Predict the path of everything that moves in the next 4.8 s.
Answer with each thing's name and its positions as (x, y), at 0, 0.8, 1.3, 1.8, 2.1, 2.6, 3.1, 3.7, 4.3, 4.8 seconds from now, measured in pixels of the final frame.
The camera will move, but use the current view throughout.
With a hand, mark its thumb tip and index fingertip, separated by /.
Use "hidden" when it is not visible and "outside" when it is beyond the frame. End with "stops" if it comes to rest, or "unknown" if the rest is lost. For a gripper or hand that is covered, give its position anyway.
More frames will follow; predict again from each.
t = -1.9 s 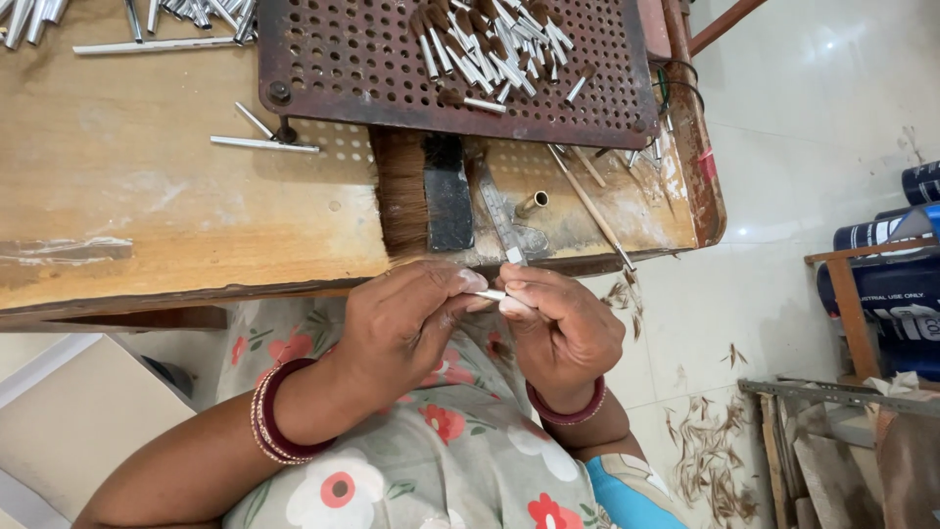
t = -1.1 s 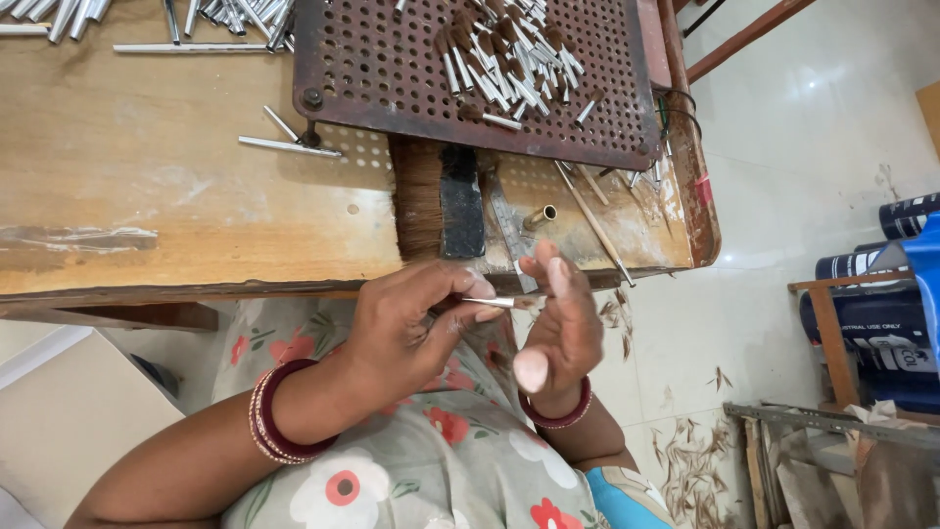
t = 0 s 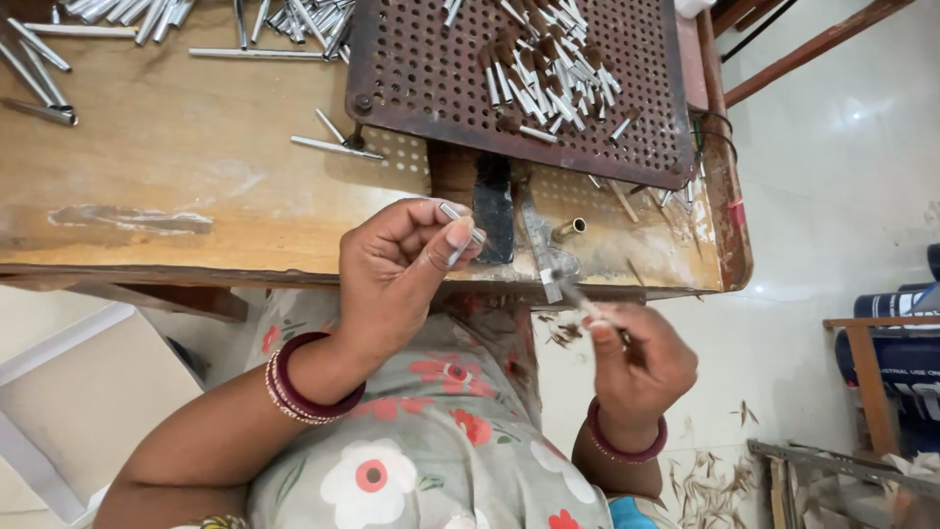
short silver ferrule with brown bristles: (460, 222) (465, 239) (525, 298) (525, 324) (523, 326) (537, 323) (571, 317) (582, 252) hidden hidden
thin wooden stick with metal tip: (590, 309) (609, 234) (635, 233) stops
left hand: (456, 232)/(460, 226) (478, 256)/(463, 255) (527, 310)/(513, 284) (498, 286)/(502, 300) (500, 286)/(502, 297) (527, 333)/(533, 324) (517, 358)/(514, 337) (500, 285)/(496, 276) (455, 268)/(465, 180) (450, 240)/(450, 179)
right hand: (597, 320)/(606, 312) (630, 264)/(639, 257) (530, 328)/(538, 302) (529, 341)/(535, 322) (525, 349)/(534, 330) (533, 358)/(547, 338) (578, 327)/(584, 318) (602, 260)/(606, 247) (548, 245)/(562, 228) (490, 267)/(502, 254)

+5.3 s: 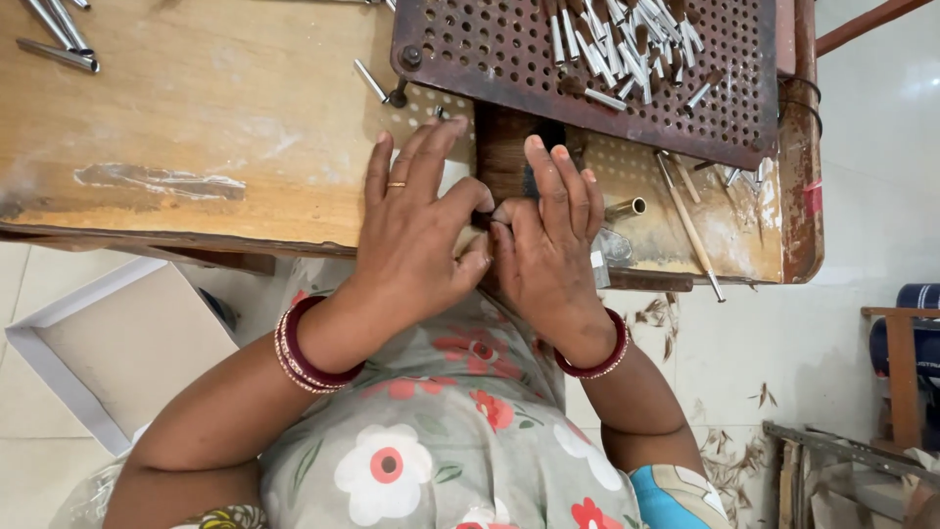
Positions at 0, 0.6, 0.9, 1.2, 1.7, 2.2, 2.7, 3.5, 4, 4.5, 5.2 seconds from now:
small tuft of brown bristles: (486, 219) (547, 258) (563, 267) (609, 283) hidden hidden hidden hidden hidden (640, 267) (597, 280)
left hand: (478, 238)/(476, 207) (503, 249)/(489, 216) (563, 271)/(540, 277) (560, 254)/(547, 264) (608, 238)/(668, 161) (612, 225)/(648, 155) (483, 165)/(462, 160) (475, 168)/(449, 163) (474, 167)/(450, 167) (608, 265)/(604, 232) (596, 280)/(579, 292)
right hand: (498, 224)/(505, 217) (561, 267)/(572, 250) (563, 281)/(576, 267) (629, 280)/(629, 269) (659, 222)/(654, 223) (598, 275)/(668, 200) (600, 227)/(629, 219) (612, 217)/(634, 220) (642, 204)/(652, 201) (685, 277)/(668, 267) (599, 290)/(609, 281)

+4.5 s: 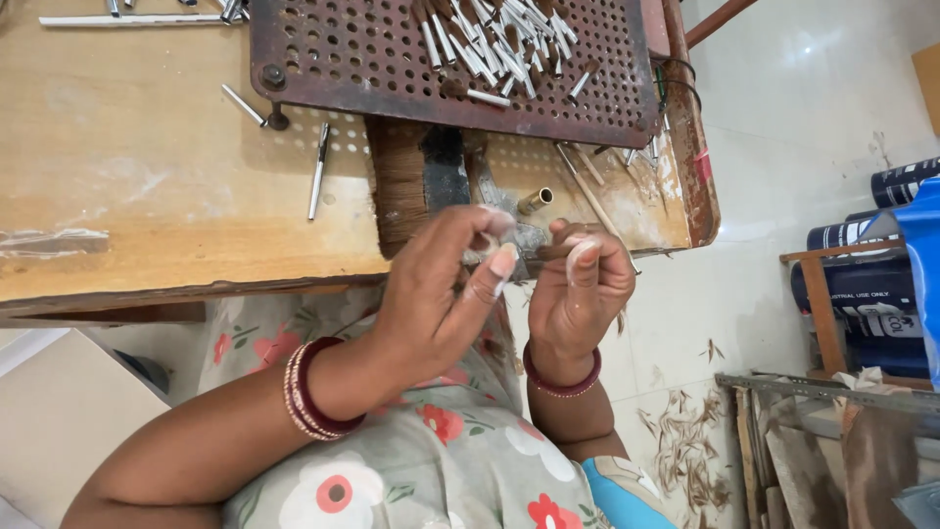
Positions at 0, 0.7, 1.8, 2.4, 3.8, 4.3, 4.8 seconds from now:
thin wooden stick with metal tip: (592, 201) (592, 201) (592, 201) (592, 201) (592, 201) (596, 206) (509, 286)
short silver ferrule: (244, 104) (244, 104) (484, 280) (493, 290) (487, 295) (414, 226) (417, 231)
small tuft of brown bristles: (552, 253) (510, 272) (513, 281) (511, 291) hidden hidden hidden
left hand: (508, 258)/(501, 226) (504, 273)/(493, 287) (449, 293)/(470, 263) (454, 300)/(475, 268) (480, 308)/(477, 290) (420, 241)/(420, 232) (426, 243)/(430, 237)
right hand: (592, 255)/(578, 248) (514, 282)/(526, 270) (541, 283)/(527, 268) (528, 295)/(526, 280) (511, 328)/(517, 293) (600, 216)/(616, 216) (522, 288)/(539, 284)

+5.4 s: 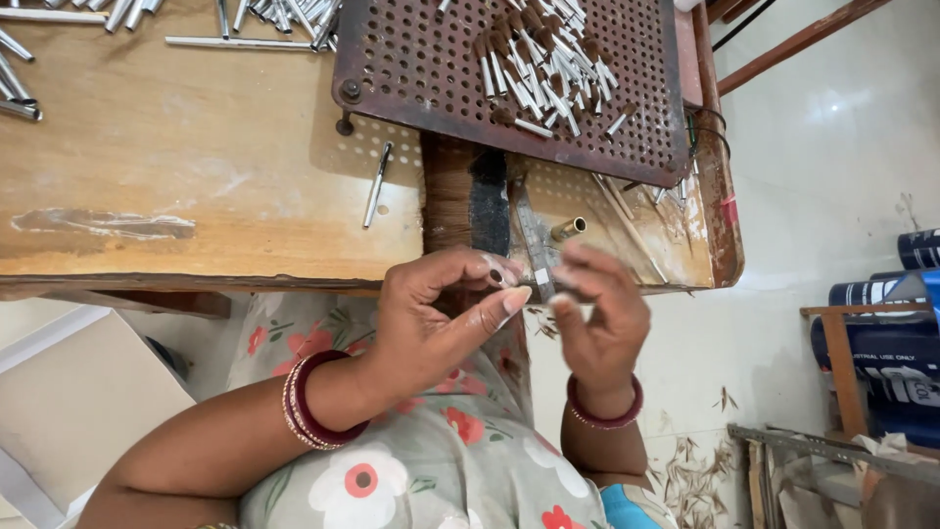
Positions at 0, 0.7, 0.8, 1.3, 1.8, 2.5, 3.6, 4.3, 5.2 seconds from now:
short silver ferrule: (499, 276) (519, 323) (517, 323) (515, 307) (566, 313) (577, 317) hidden hidden hidden
left hand: (512, 298)/(509, 286) (496, 285)/(496, 295) (494, 284)/(490, 293) (516, 318)/(511, 306) (525, 328)/(520, 310) (505, 343)/(518, 323) (467, 207)/(459, 170) (452, 249)/(433, 174) (446, 256)/(437, 242)
right hand: (553, 295)/(559, 270) (523, 346)/(528, 320) (521, 345)/(529, 322) (506, 327)/(518, 317) (557, 331)/(578, 319) (587, 326)/(587, 315) (600, 94)/(645, 55) (494, 250)/(508, 239) (465, 240)/(473, 239)

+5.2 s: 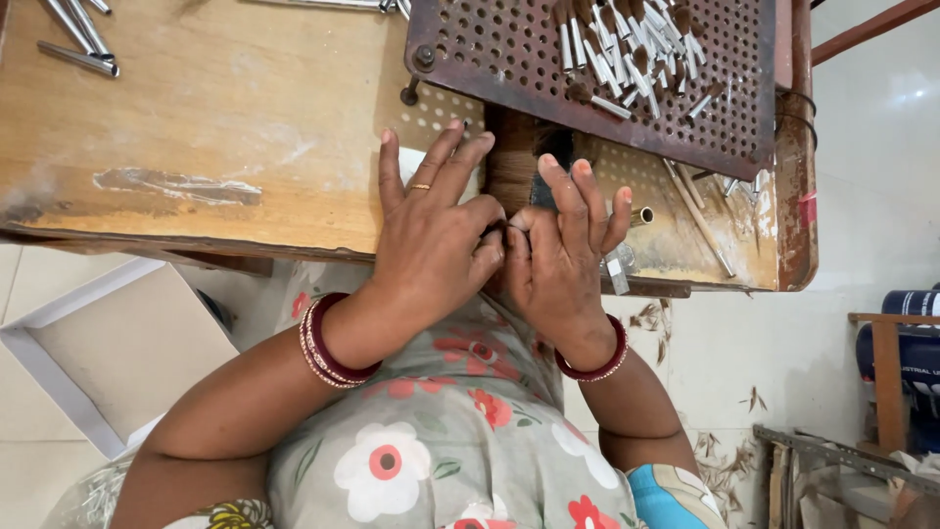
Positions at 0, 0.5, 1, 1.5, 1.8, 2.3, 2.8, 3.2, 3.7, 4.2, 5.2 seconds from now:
small tuft of brown bristles: (499, 228) (564, 265) (648, 244) hidden hidden hidden hidden hidden hidden (654, 215) (657, 249)
left hand: (495, 242)/(488, 226) (567, 269)/(542, 273) (555, 211)/(545, 221) (599, 238)/(659, 175) (597, 245)/(652, 177) (529, 174)/(501, 193) (491, 169)/(468, 166) (480, 172)/(456, 169) (478, 173)/(457, 171) (564, 227)/(555, 198) (598, 266)/(586, 275)
right hand: (517, 227)/(524, 226) (571, 274)/(582, 268) (679, 256)/(674, 243) (650, 227)/(646, 229) (628, 243)/(660, 206) (617, 225)/(636, 217) (610, 216)/(633, 208) (609, 213)/(632, 214) (631, 204)/(650, 192) (676, 216)/(666, 218) (607, 279)/(611, 270)

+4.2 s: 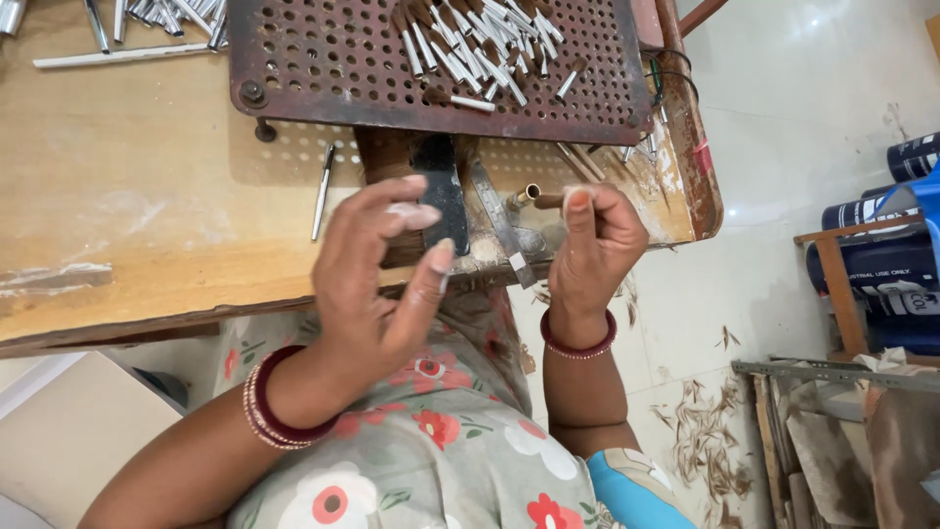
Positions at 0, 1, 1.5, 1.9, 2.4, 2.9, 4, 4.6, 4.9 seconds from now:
small tuft of brown bristles: (549, 200) (555, 234) (558, 252) (556, 259) (553, 264) (540, 263) (538, 262) (504, 296) (497, 293)
bunch of silver ferrules: hidden outside outside outside (101, 45) (5, 118) (18, 103) (47, 121) (47, 121)
short silver ferrule: hidden hidden hidden hidden hidden hidden hidden (493, 314) (473, 295)
left hand: (435, 241)/(413, 217) (480, 272)/(476, 281) outside (305, 25)/outside (288, 71)/(277, 26) (185, 124)/(169, 96) (216, 138)/(214, 119) (490, 317)/(492, 315) (453, 309)/(458, 290)
right hand: (569, 197)/(563, 200) (506, 277)/(514, 265) (583, 260)/(586, 238) (578, 266)/(582, 244) (575, 263)/(574, 249) (558, 259)/(561, 245) (553, 261)/(558, 244) (525, 291)/(528, 268) (521, 293)/(516, 277)

